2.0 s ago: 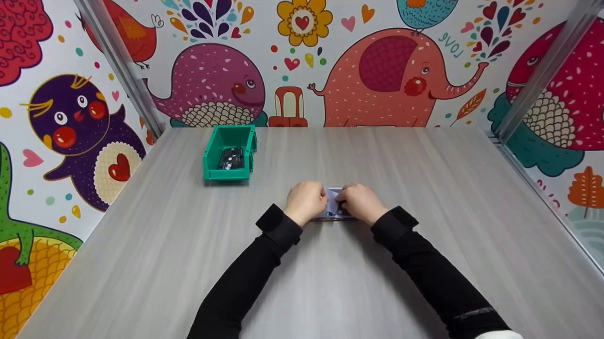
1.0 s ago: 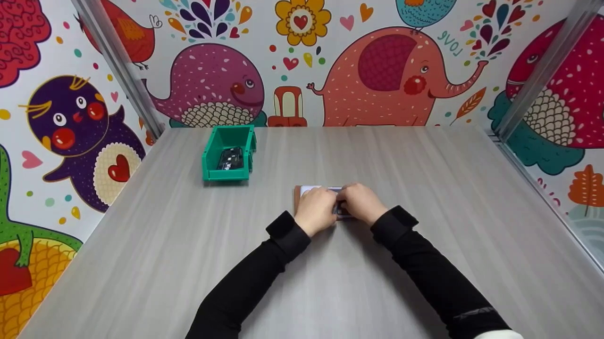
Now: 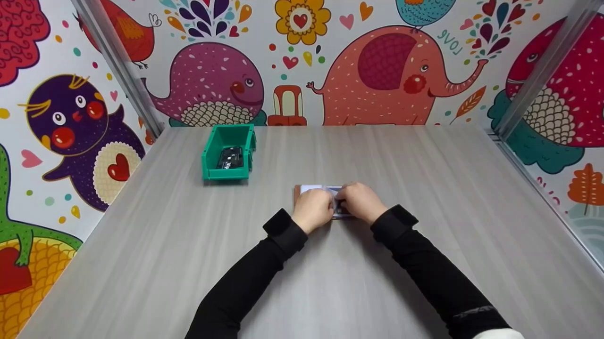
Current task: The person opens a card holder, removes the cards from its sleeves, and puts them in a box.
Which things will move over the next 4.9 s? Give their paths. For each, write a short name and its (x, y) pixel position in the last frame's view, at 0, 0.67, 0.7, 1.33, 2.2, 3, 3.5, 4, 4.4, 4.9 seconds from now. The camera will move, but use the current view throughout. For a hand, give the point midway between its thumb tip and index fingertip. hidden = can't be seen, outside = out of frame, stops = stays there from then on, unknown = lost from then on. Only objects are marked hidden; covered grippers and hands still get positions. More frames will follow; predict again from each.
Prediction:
left hand: (327, 214) (326, 214) (326, 213) (324, 210) (310, 205) (301, 207) (299, 209) stops

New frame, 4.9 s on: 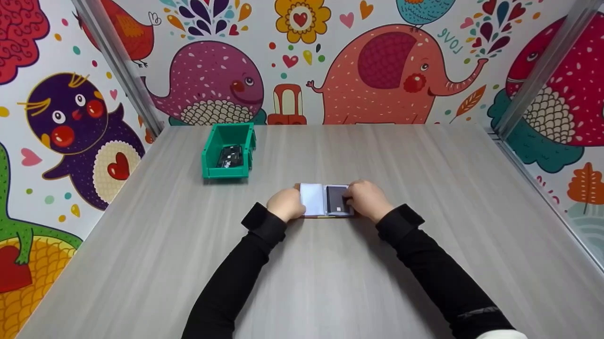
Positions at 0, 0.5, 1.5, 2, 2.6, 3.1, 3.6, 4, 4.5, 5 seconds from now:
left hand: (298, 211) (298, 210) (315, 200) (318, 203) (318, 204) (321, 205) stops

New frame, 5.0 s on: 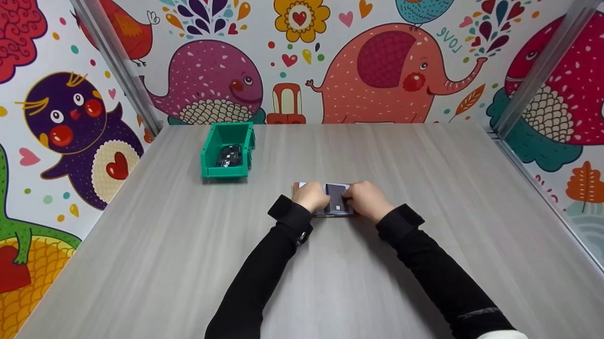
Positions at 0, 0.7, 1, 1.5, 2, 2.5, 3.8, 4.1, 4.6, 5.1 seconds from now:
black chip card: (336, 198) (336, 197) (335, 197) (331, 197) (327, 196) (324, 197) (310, 192) (292, 181) (263, 167) (240, 157)
left hand: (324, 203) (323, 205) (323, 203) (319, 201) (314, 200) (312, 201) (294, 197) (279, 187) (250, 177) (227, 167)

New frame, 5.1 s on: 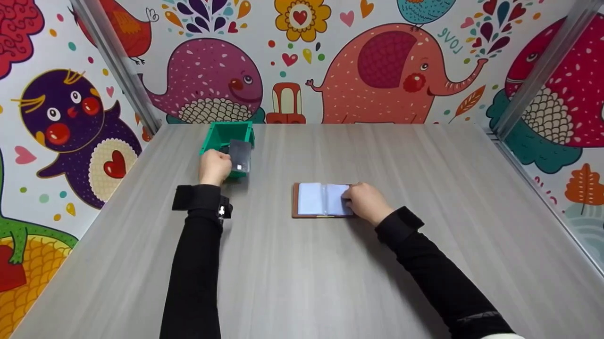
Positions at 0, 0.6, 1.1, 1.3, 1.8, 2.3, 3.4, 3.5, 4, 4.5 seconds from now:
black chip card: (240, 156) (226, 147) (228, 153) stops
left hand: (226, 167) (216, 157) (214, 158) (215, 159) (222, 163) (239, 169) (292, 194) (294, 198) (299, 207) (299, 207)

